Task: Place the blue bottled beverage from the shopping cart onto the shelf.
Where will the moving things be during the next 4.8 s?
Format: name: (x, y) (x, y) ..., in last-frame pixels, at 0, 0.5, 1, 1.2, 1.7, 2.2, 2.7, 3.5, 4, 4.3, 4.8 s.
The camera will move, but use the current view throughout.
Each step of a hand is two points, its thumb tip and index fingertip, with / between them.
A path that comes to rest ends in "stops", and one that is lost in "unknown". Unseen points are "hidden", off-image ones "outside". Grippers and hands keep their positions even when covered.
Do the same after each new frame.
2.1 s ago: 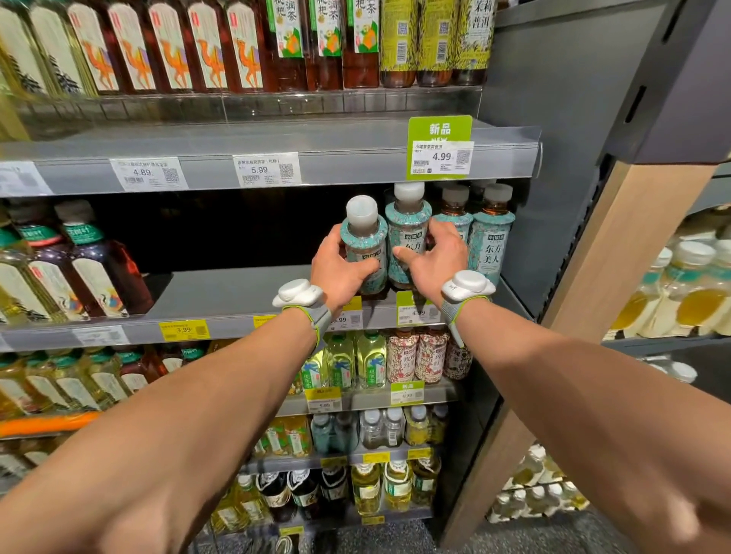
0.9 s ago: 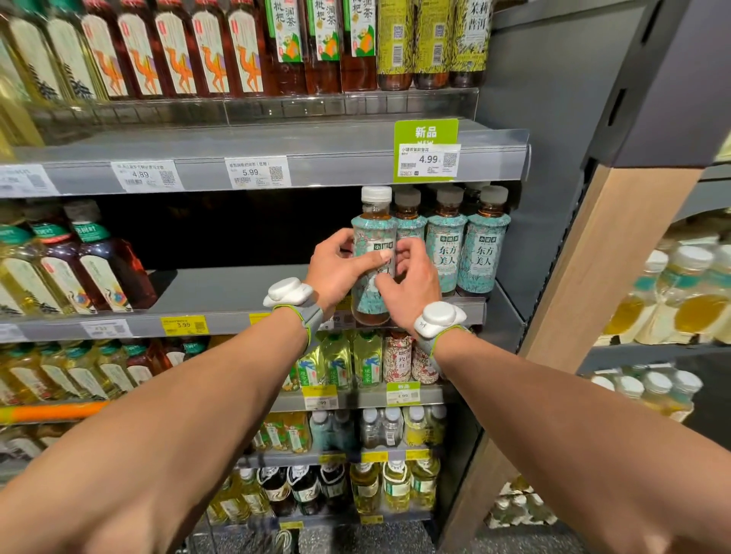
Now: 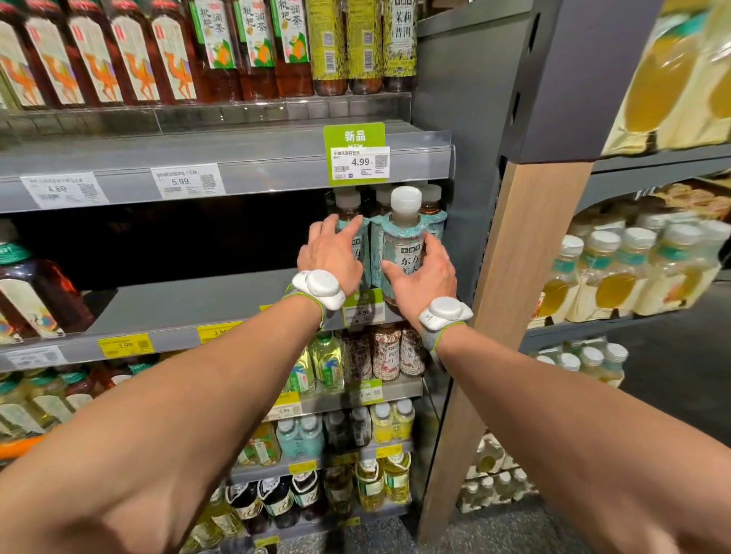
blue-label tea bottle: (403, 248) (395, 242) (385, 236) (387, 242) stops
left hand: (347, 262)/(356, 215) (343, 257)/(358, 216) (341, 257)/(358, 216) (340, 258)/(358, 217) (339, 258)/(359, 217) (351, 248)/(330, 223) (352, 258)/(330, 243) (253, 383)/(256, 362) outside outside outside
right hand: (384, 260)/(422, 232) (377, 257)/(414, 232) (368, 258)/(403, 234) (368, 262)/(407, 239) (371, 255)/(406, 243) (375, 256)/(408, 246) (379, 256)/(406, 257) (295, 365)/(313, 357) outside outside outside

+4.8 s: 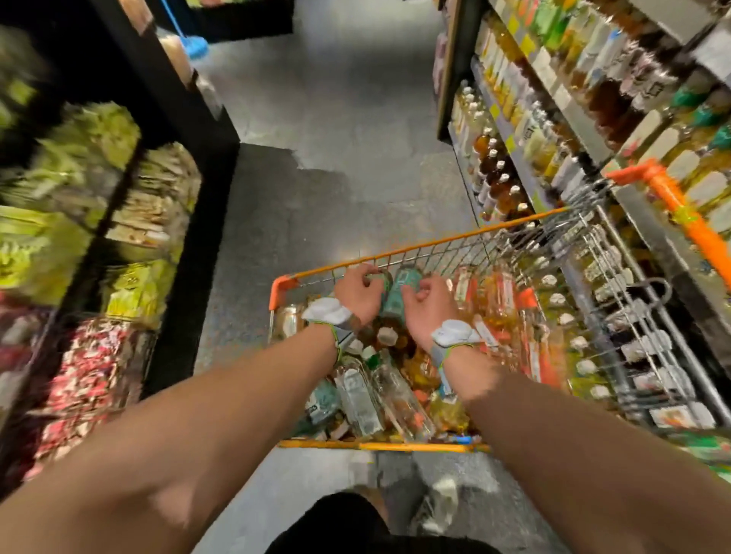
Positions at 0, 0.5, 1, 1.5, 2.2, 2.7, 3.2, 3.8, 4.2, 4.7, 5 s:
blue-label tea bottle: (375, 291) (373, 293) (373, 309) (476, 273) outside hidden hidden hidden hidden hidden hidden
blue-label tea bottle: (400, 297) (402, 288) (404, 297) (520, 287) outside hidden hidden hidden hidden hidden hidden
left hand: (376, 282)/(380, 272) (370, 283)/(359, 282) (385, 287)/(362, 296) (505, 254)/(475, 267) outside unknown
right hand: (406, 285)/(419, 288) (391, 285)/(417, 292) (395, 289)/(415, 298) (522, 274)/(529, 291) outside unknown

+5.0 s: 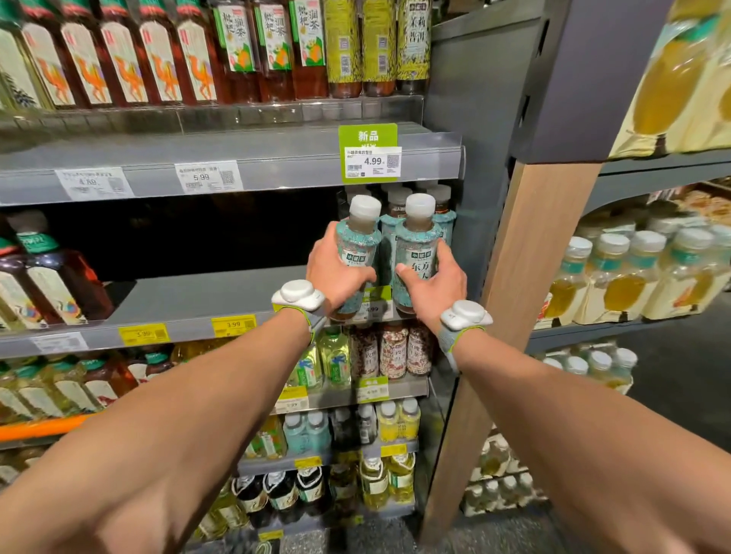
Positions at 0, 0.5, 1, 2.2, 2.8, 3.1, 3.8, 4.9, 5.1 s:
blue-label tea bottle: (355, 255) (354, 252) (351, 255) (349, 254) (366, 267) (378, 260) (439, 243) (431, 239) (431, 236)
blue-label tea bottle: (416, 254) (409, 247) (405, 239) (394, 233) stops
left hand: (374, 277)/(355, 239) (374, 270)/(353, 235) (372, 270)/(351, 235) (368, 271)/(348, 237) (392, 253)/(368, 241) (406, 242)/(375, 233) (391, 256)/(406, 217) (385, 254)/(400, 215) (384, 252)/(400, 214)
right hand: (400, 265)/(432, 239) (392, 259)/(415, 237) (390, 250)/(413, 228) (382, 254)/(415, 238) (401, 245)/(407, 252) (375, 275)/(391, 252) (431, 265)/(467, 237) (419, 257)/(451, 232) (421, 247)/(450, 233)

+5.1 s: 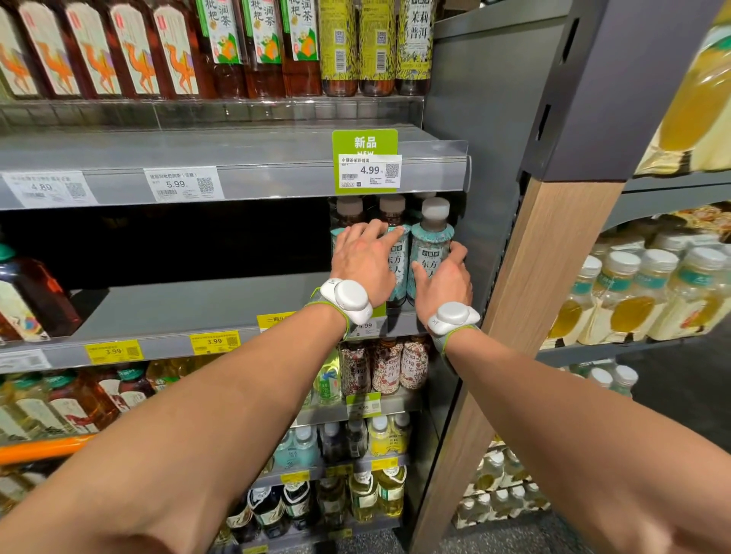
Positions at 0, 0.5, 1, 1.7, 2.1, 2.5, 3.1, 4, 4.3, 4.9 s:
blue-label tea bottle: (347, 238) (347, 238) (352, 251) (353, 252) (352, 253) (355, 252) (352, 260) stops
left hand: (379, 267)/(397, 226) (384, 266)/(398, 224) (350, 261)/(339, 237) (364, 266)/(342, 251) (364, 264)/(329, 241) (365, 265)/(344, 249) (360, 277)/(327, 262) outside outside unknown
right hand: (420, 261)/(450, 247) (424, 257)/(460, 230) (425, 216)/(442, 229) (430, 217)/(438, 228) (420, 215)/(441, 211) (384, 218)/(404, 232) (387, 256)/(406, 245) outside outside unknown

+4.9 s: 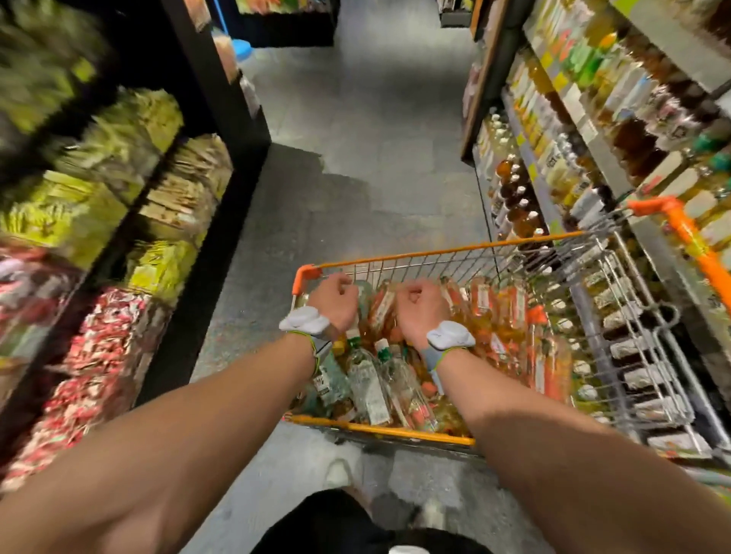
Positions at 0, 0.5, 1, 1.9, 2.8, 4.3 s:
blue-label tea bottle: (331, 383) (323, 366) (324, 371) (539, 329) outside hidden
blue-label tea bottle: (361, 299) (358, 303) (359, 307) (602, 302) hidden hidden
left hand: (349, 285)/(352, 282) (321, 322)/(316, 323) (332, 337)/(313, 328) (589, 287)/(552, 261) unknown
right hand: (400, 285)/(404, 291) (346, 294)/(369, 305) (344, 302)/(375, 305) (610, 319)/(628, 332) unknown

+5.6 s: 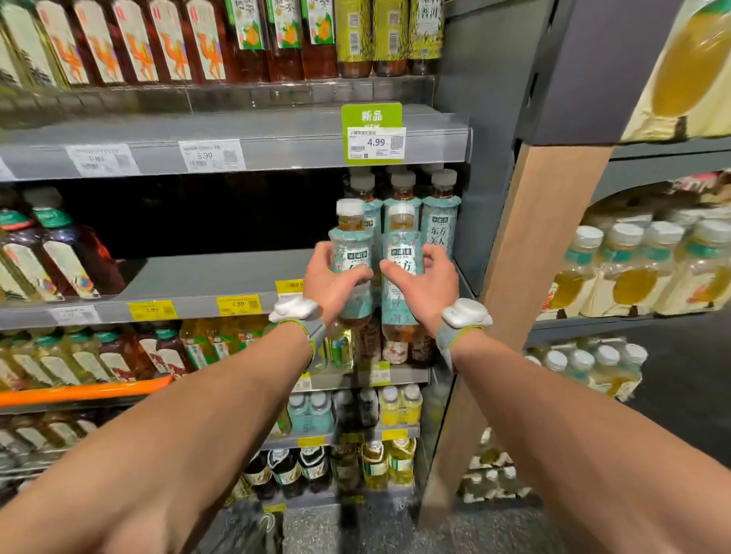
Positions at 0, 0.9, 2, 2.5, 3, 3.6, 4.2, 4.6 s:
blue-label tea bottle: (352, 263) (350, 237) (353, 237) (364, 243) (403, 238) (439, 223) stops
blue-label tea bottle: (401, 272) (387, 215) (379, 203) stops
left hand: (372, 273)/(350, 256) (370, 240)/(344, 225) (371, 238)/(349, 224) (379, 236)/(363, 223) (402, 213)/(395, 226) (382, 239)/(399, 202) (374, 242)/(394, 206) (381, 240)/(397, 203)
right hand: (380, 261)/(417, 249) (395, 229)/(421, 226) (387, 231)/(418, 213) (405, 230)/(403, 230) (387, 250)/(413, 233) (425, 233)/(458, 218) (423, 236)/(453, 221) (434, 228)/(453, 211)

